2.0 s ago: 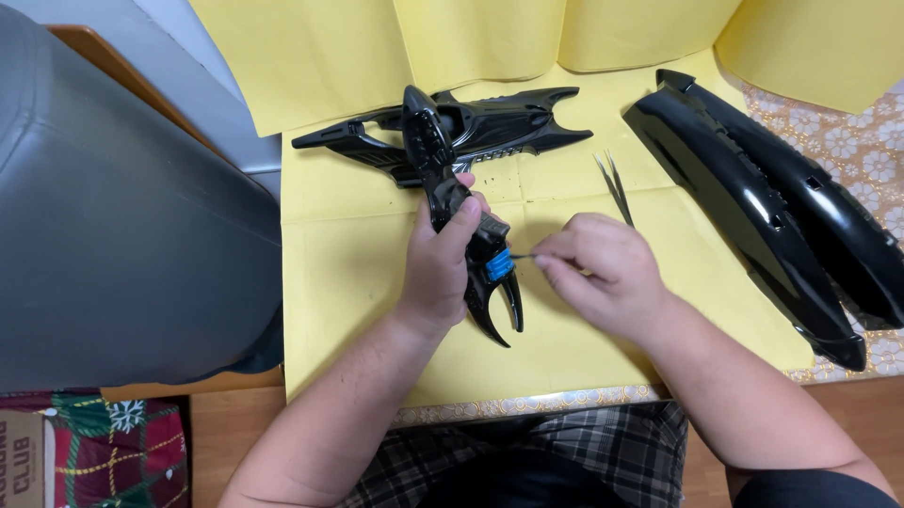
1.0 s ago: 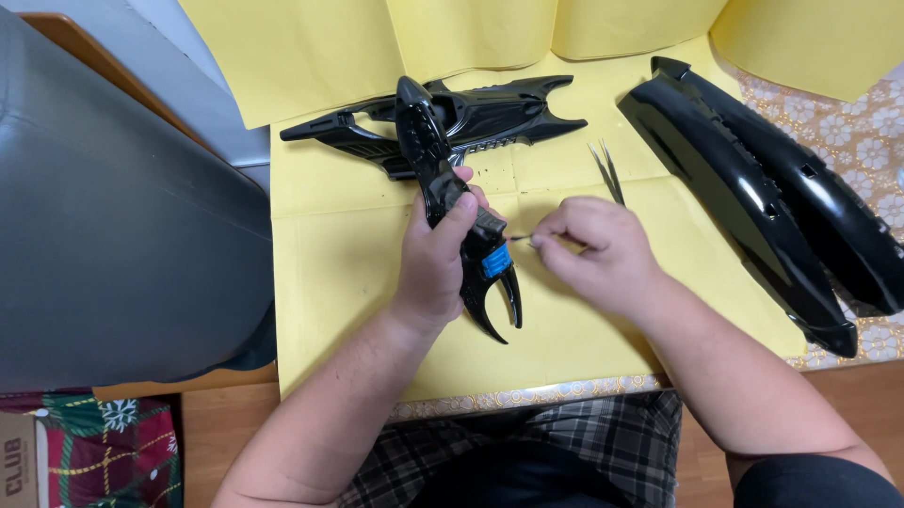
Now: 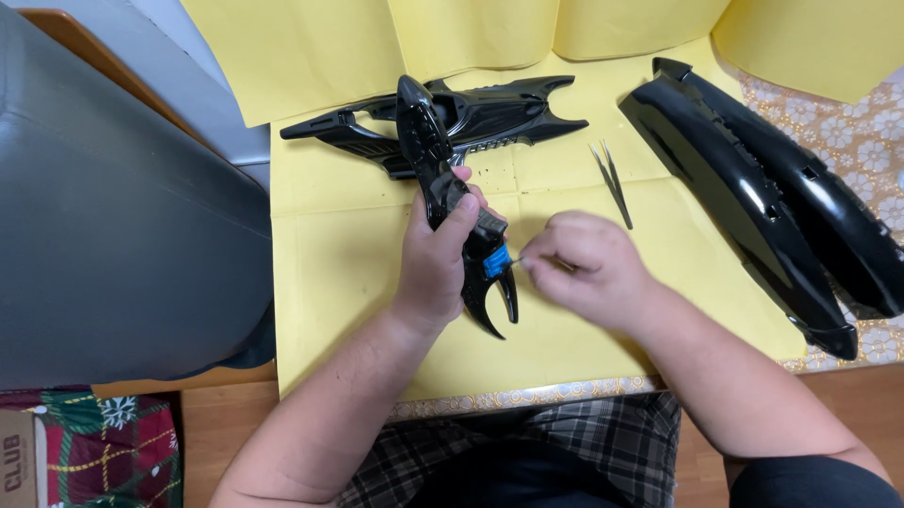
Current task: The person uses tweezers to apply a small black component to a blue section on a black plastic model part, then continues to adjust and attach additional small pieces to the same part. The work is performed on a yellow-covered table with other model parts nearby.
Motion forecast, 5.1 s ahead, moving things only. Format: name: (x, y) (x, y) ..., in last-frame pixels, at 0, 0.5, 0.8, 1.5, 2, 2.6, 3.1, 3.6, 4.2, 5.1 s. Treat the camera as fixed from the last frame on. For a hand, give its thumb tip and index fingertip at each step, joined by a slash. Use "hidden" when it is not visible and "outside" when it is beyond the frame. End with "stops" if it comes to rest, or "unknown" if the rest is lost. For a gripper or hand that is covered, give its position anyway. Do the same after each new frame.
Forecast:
black model part with blue section: (455, 203) (453, 203) (455, 203) (455, 202) (445, 197) (445, 201) (459, 206) (466, 210) (463, 206) (434, 186)
black cotton swab: (520, 260) (517, 262) (522, 259) (526, 261) (557, 215) (523, 279) (546, 229) (518, 273) (515, 260) (511, 241)
left hand: (472, 197)/(466, 176) (471, 196)/(465, 175) (472, 198)/(469, 173) (472, 201)/(471, 175) (458, 190)/(462, 166) (447, 180)/(462, 166) (469, 189)/(480, 172) (476, 199)/(491, 174) (471, 193)/(480, 171) (433, 171)/(444, 138)
right hand: (522, 260)/(524, 262) (523, 259)/(523, 265) (524, 260)/(525, 262) (528, 260)/(531, 264) (562, 219)/(558, 221) (526, 280)/(524, 271) (551, 228)/(547, 230) (521, 272)/(520, 270) (516, 266)/(517, 265) (514, 235)/(514, 236)

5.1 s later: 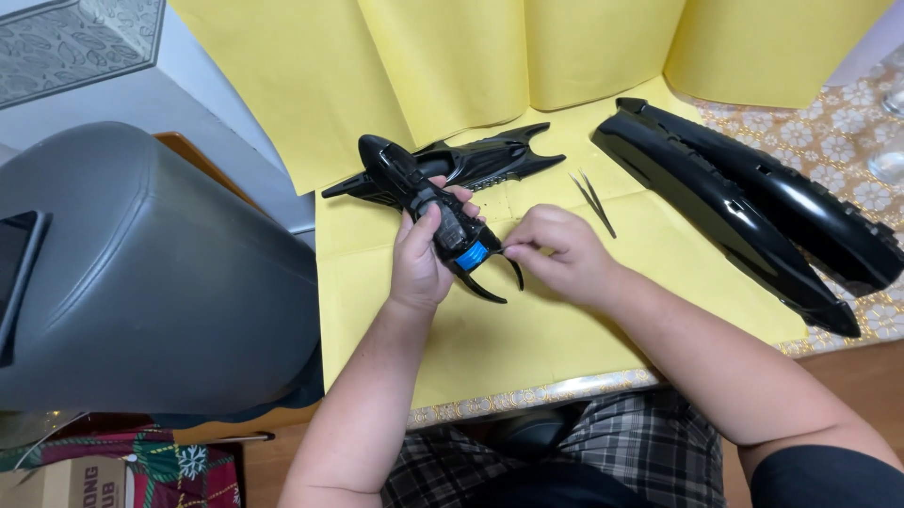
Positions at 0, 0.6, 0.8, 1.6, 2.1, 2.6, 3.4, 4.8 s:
black model part with blue section: (438, 217) (448, 219) (447, 219) (388, 207) (418, 206) (460, 221) (491, 215) (573, 264)
black cotton swab: (501, 251) hidden hidden (525, 217) (558, 188) (545, 193) (588, 172) (661, 179)
left hand: (435, 205)/(443, 180) (444, 208)/(448, 186) (447, 209)/(448, 187) (353, 202)/(358, 180) (421, 209)/(381, 184) (450, 224)/(437, 214) (482, 235)/(472, 192) (538, 295)/(556, 286)
right hand: (504, 246)/(504, 247) (510, 238)/(512, 240) (493, 255)/(496, 260) (528, 216)/(519, 222) (565, 192)/(555, 193) (554, 198)/(550, 193) (601, 170)/(594, 172) (674, 189)/(666, 187)

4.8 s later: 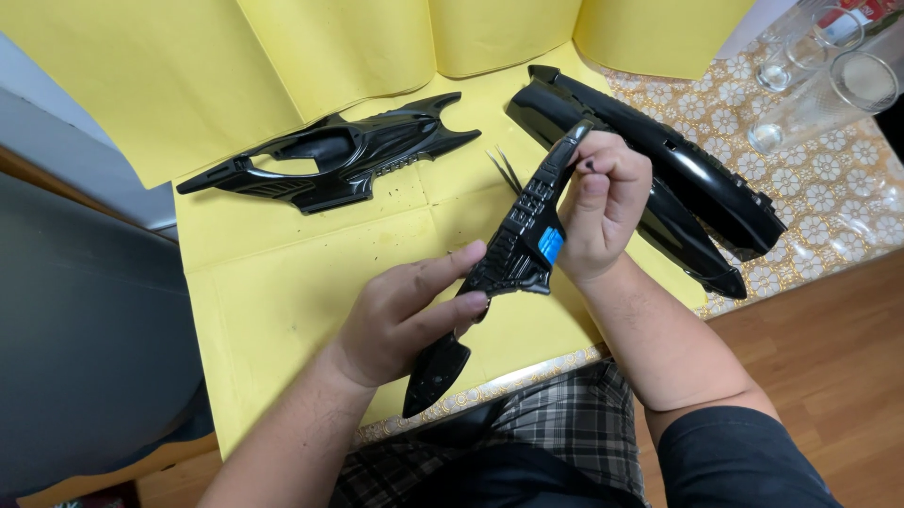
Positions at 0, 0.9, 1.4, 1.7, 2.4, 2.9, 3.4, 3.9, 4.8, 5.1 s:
black model part with blue section: (503, 265) (379, 189) (348, 183) (345, 191) (367, 210) (385, 217) (398, 221) (404, 226) (430, 246) (431, 247)
black cotton swab: (589, 165) (508, 214) (469, 238) (469, 238) (469, 238) (469, 238) (469, 238) (482, 238) (466, 231) (464, 231)
black tweezers: (508, 175) (508, 175) (508, 176) (511, 177) (563, 137) (588, 127) (565, 141) (497, 228) (492, 224) (489, 225)
left hand: (467, 304)/(487, 295) (405, 239)/(387, 182) (382, 224)/(310, 167) (370, 223)/(316, 168) (331, 211)/(392, 181) (372, 221)/(404, 195) (409, 246)/(413, 195) (388, 219)/(415, 204) (418, 238)/(439, 220) (421, 237)/(439, 229)
right hand: (604, 176)/(594, 174) (529, 145)/(531, 148) (508, 195)/(522, 171) (526, 188)/(524, 180) (554, 144)/(560, 117) (617, 110)/(589, 120) (558, 157)/(557, 142) (499, 239)/(502, 230) (477, 225)/(476, 226) (473, 228)/(470, 230)

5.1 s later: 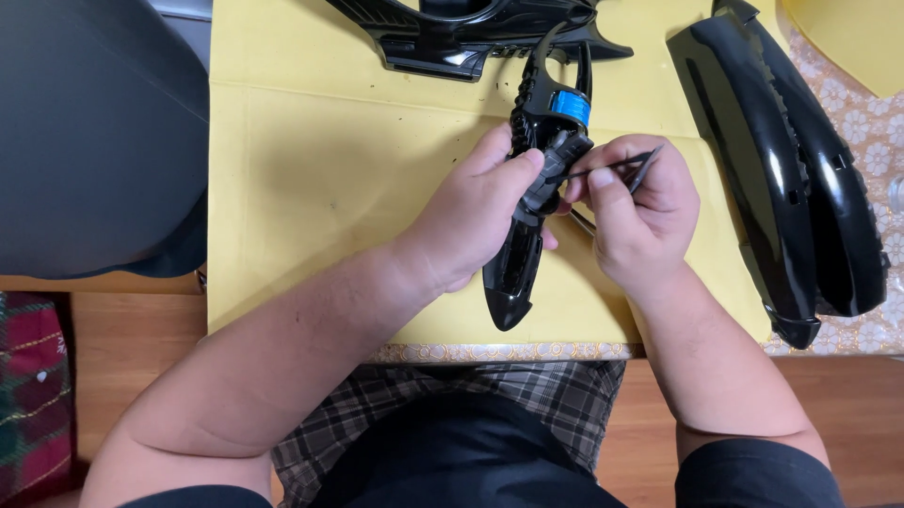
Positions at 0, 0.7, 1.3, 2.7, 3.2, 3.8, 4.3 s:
black cotton swab: (599, 168) (595, 167) (604, 158) (595, 163) (594, 161) (591, 164) (655, 166)
black tweezers: (640, 174) (636, 169) (648, 161) (628, 166) (628, 164) (620, 169) (710, 158)
right hand: (602, 168)/(599, 169) (594, 168)/(589, 169) (600, 157)/(598, 162) (587, 166)/(588, 166) (585, 165)/(585, 166) (578, 169)/(579, 172) (665, 157)/(672, 157)

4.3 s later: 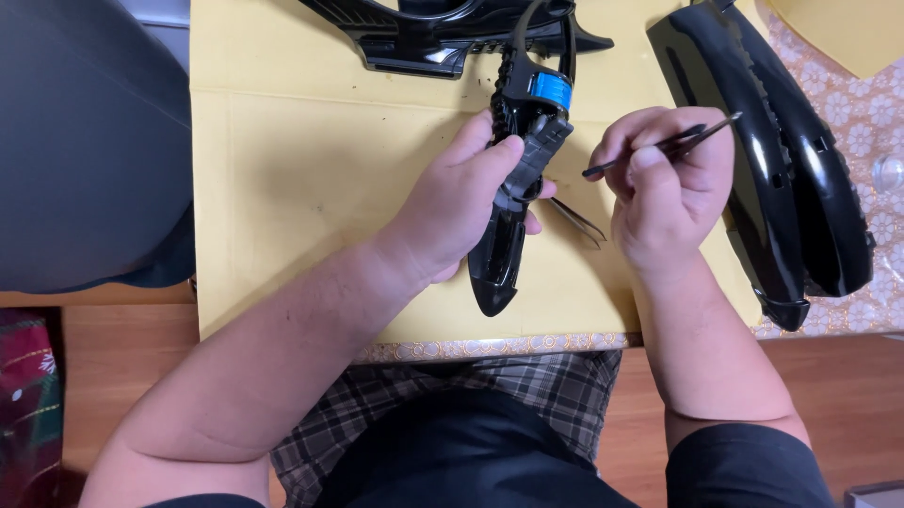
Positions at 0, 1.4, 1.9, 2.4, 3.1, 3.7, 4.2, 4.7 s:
black tweezers: (689, 144) (586, 147) (581, 147) (579, 144) (578, 145) (583, 146) (586, 152) (602, 154)
left hand: (520, 140)/(539, 132) (524, 144)/(535, 112) (522, 146)/(530, 115) (521, 145)/(533, 115) (523, 142)/(536, 119) (520, 146)/(534, 112) (520, 141)/(535, 121) (524, 138)/(541, 125)
right hand: (645, 145)/(652, 144) (530, 173)/(577, 152) (532, 172)/(573, 147) (532, 174)/(569, 143) (530, 178)/(572, 144) (525, 174)/(576, 148) (555, 154)/(586, 147) (548, 153)/(593, 141)

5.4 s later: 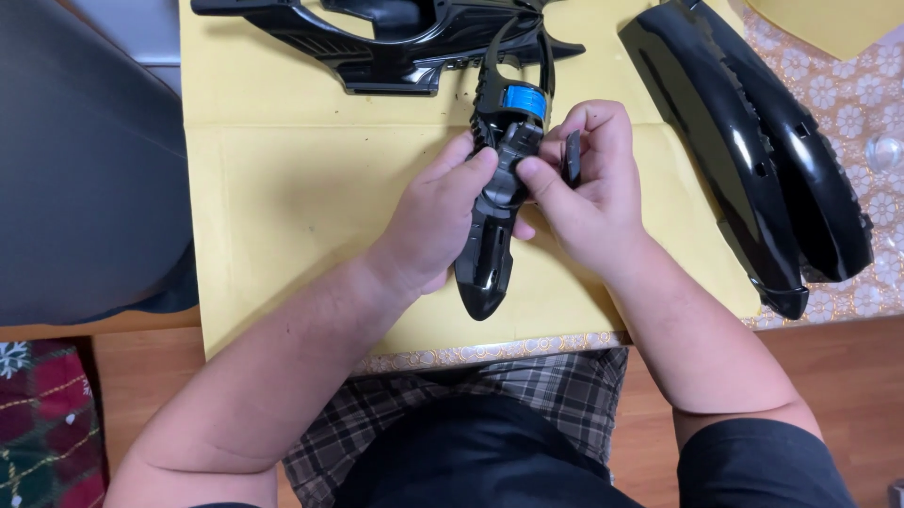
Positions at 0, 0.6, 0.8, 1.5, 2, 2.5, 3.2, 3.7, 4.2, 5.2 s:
black model part with blue section: (508, 162) (495, 163) (494, 161) (497, 152) (500, 153) (494, 149) (497, 147) (495, 146) (493, 149) (502, 173)
black tweezers: (572, 157) (594, 160) (587, 168) (527, 241) (564, 217) (566, 242) (542, 230) (544, 234) (576, 207) (564, 184)
left hand: (495, 149)/(518, 156) (484, 146)/(510, 151) (482, 142)/(508, 152) (485, 147)/(510, 118) (482, 149)/(500, 106) (480, 145)/(507, 117) (481, 145)/(500, 107) (478, 144)/(500, 97) (474, 137)/(503, 127) (479, 160)/(499, 151)
right hand: (524, 160)/(562, 139) (559, 160)/(570, 151) (549, 162)/(547, 165) (505, 214)/(495, 197) (528, 199)/(510, 196) (524, 228)/(508, 216) (517, 209)/(494, 211) (522, 212)/(490, 193) (542, 187)/(545, 194) (505, 188)/(557, 145)

